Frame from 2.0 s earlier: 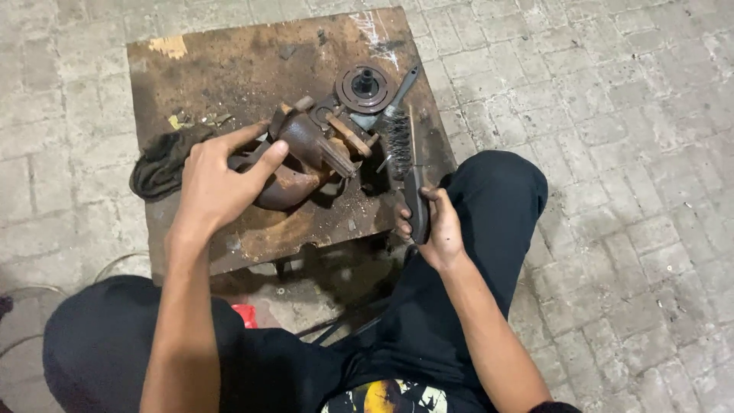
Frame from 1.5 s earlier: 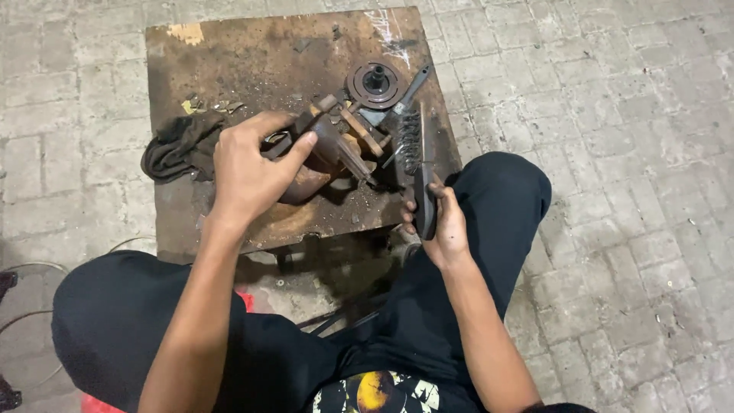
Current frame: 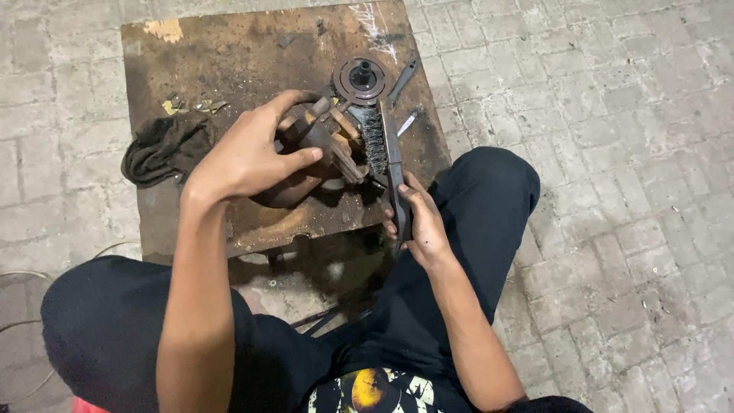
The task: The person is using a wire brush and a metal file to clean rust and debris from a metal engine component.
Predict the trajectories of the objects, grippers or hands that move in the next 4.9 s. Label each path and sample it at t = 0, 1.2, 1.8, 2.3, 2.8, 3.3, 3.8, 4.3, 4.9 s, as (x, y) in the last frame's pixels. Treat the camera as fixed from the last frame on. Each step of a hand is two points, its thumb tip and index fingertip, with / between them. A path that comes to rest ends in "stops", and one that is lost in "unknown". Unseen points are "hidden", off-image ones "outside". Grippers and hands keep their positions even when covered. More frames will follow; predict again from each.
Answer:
dark-handled wire brush: (390, 166) (385, 166) (389, 163) (384, 130) (367, 134) (390, 159) (363, 127) (375, 125) (395, 140)
rusty curved metal engine component: (305, 156) (304, 157) (309, 155) (309, 161) (308, 164) (314, 168) (306, 167) (304, 159) (308, 159)
left hand: (314, 156)/(311, 102) (303, 148)/(312, 93) (313, 149)/(304, 91) (344, 134)/(311, 114) (337, 135)/(320, 122) (331, 134)/(317, 126) (336, 136)/(322, 127) (333, 130)/(314, 124) (324, 124)/(305, 126)
right hand: (402, 184)/(398, 166) (401, 187)/(406, 173) (399, 189)/(409, 168) (399, 163)/(380, 125) (383, 170)/(369, 140) (407, 197)/(414, 157) (372, 146)/(379, 145) (398, 137)/(408, 176) (421, 160)/(409, 185)

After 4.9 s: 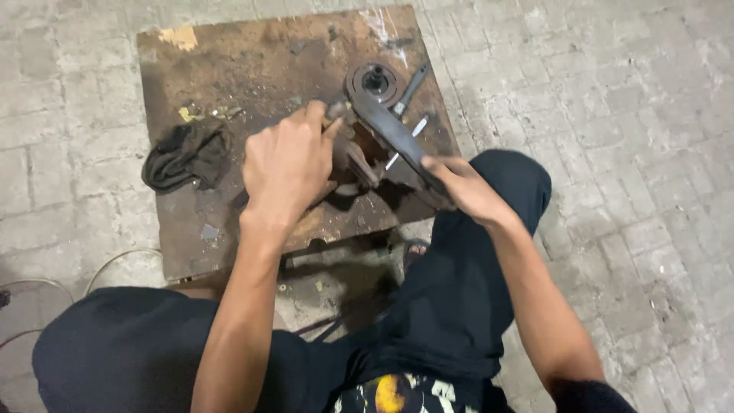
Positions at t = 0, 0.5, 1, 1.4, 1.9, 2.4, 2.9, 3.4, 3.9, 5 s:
dark-handled wire brush: (401, 140) (405, 155) (398, 153) (383, 137) (396, 139) (405, 147) (394, 140) (406, 156) (408, 159) (389, 136)
left hand: (333, 125)/(314, 127) (342, 125)/(323, 127) (340, 125)/(319, 121) (339, 126)/(319, 123) (343, 125)/(325, 124) (341, 121)/(324, 123) (343, 130)/(329, 125) (342, 127)/(325, 129) stops
right hand: (428, 159)/(415, 184) (420, 192)/(401, 152) (411, 189)/(388, 153) (399, 168)/(375, 131) (419, 180)/(394, 141) (422, 182)/(427, 152) (412, 174)/(416, 145) (426, 189)/(426, 157) (430, 193)/(429, 168) (403, 171)/(399, 141)

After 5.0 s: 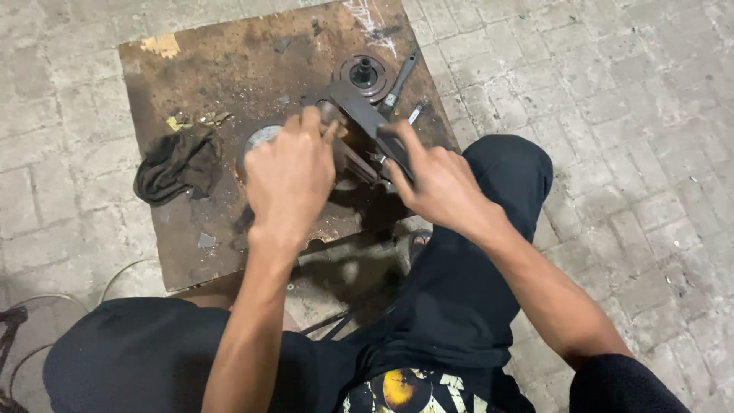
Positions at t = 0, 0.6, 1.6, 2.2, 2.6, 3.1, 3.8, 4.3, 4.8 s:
dark-handled wire brush: (378, 130) (348, 109) (364, 113) (401, 138) (384, 127) (389, 135) (359, 116) (354, 119) (354, 104)
right hand: (395, 165)/(388, 135) (372, 153)/(364, 115) (384, 151)/(374, 115) (425, 176)/(421, 142) (402, 167)/(397, 132) (412, 174)/(408, 135) (381, 164)/(379, 125) (376, 162)/(373, 124) (375, 131)/(372, 100)

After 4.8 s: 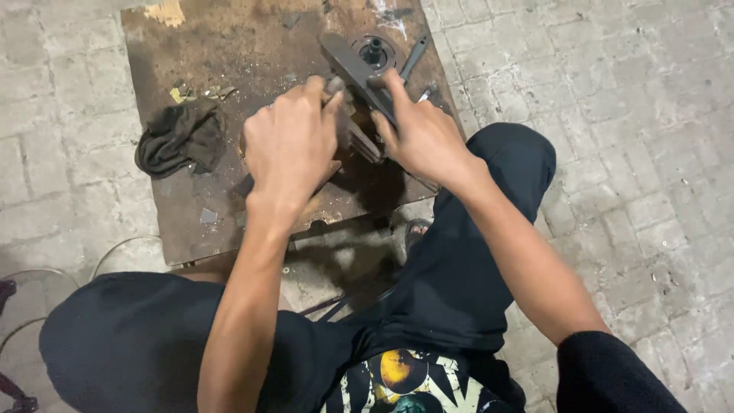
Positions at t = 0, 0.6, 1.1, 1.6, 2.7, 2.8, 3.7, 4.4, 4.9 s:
dark-handled wire brush: (367, 85) (403, 102) (390, 109) (387, 114) (368, 89) (387, 99) (348, 101) (397, 128) (392, 119)
left hand: (334, 97)/(319, 102) (322, 100)/(307, 106) (318, 93)/(308, 100) (331, 103)/(313, 110) (327, 95)/(312, 103) (326, 96)/(309, 101) (316, 108)/(305, 112) (327, 133)/(294, 100) (334, 141)/(303, 106)
right hand: (387, 114)/(385, 83) (416, 133)/(421, 88) (417, 140)/(387, 116) (424, 136)/(394, 117) (389, 116)/(386, 80) (411, 127)/(409, 91) (369, 131)/(353, 96) (429, 157)/(416, 128) (429, 149)/(414, 124)

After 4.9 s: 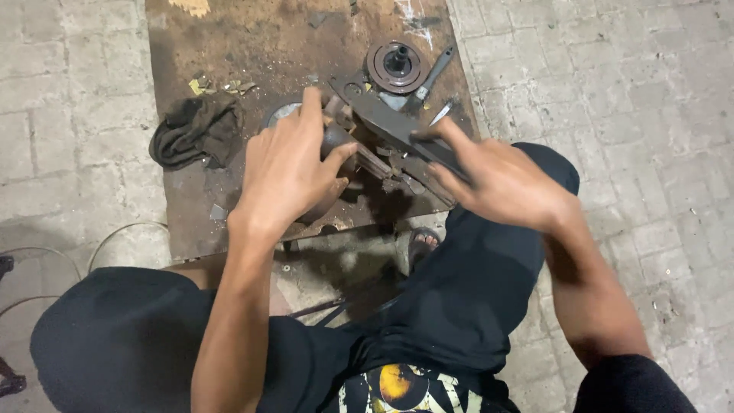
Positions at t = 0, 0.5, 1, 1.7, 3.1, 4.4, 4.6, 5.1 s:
dark-handled wire brush: (408, 133) (426, 150) (398, 134) (430, 168) (424, 166) (401, 146) (404, 147) (426, 163)
rusty curved metal engine component: (322, 157) (331, 163) (334, 171) (334, 162) (330, 160) (335, 164) (336, 171) (340, 162)
left hand: (346, 150)/(317, 110) (352, 151)/(324, 116) (365, 159)/(336, 126) (364, 148)/(335, 114) (356, 149)/(329, 116) (362, 156)/(339, 123) (365, 161)/(345, 116) (362, 151)/(339, 122)
right hand: (444, 168)/(431, 141) (458, 187)/(455, 153) (424, 177)/(414, 139) (454, 205)/(443, 174) (446, 204)/(433, 168) (423, 189)/(408, 147) (427, 192)/(412, 152) (450, 208)/(436, 169)

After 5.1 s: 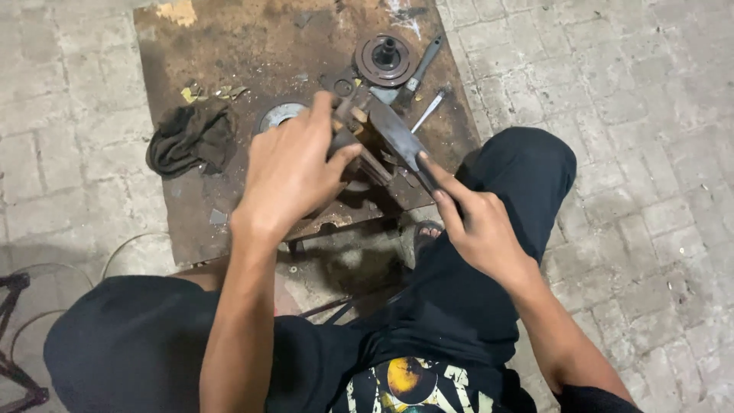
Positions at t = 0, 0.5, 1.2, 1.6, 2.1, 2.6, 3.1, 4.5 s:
dark-handled wire brush: (413, 153) (406, 140) (420, 111) (402, 125) (358, 115) (356, 113) (357, 105) (384, 128)
rusty curved metal engine component: (327, 159) (338, 174) (312, 158) (315, 165) (320, 166) (315, 167) (311, 159) (331, 151)
left hand: (348, 147)/(322, 119) (370, 163)/(347, 130) (340, 149)/(312, 111) (335, 154)/(313, 110) (349, 162)/(331, 109) (341, 148)/(328, 107) (337, 131)/(324, 90) (339, 116)/(332, 82)
right hand: (441, 196)/(423, 158) (433, 184)/(417, 147) (450, 127)/(439, 100) (423, 168)/(429, 126) (381, 154)/(364, 104) (382, 159)/(371, 109) (380, 158)/(378, 111) (410, 150)/(401, 119)

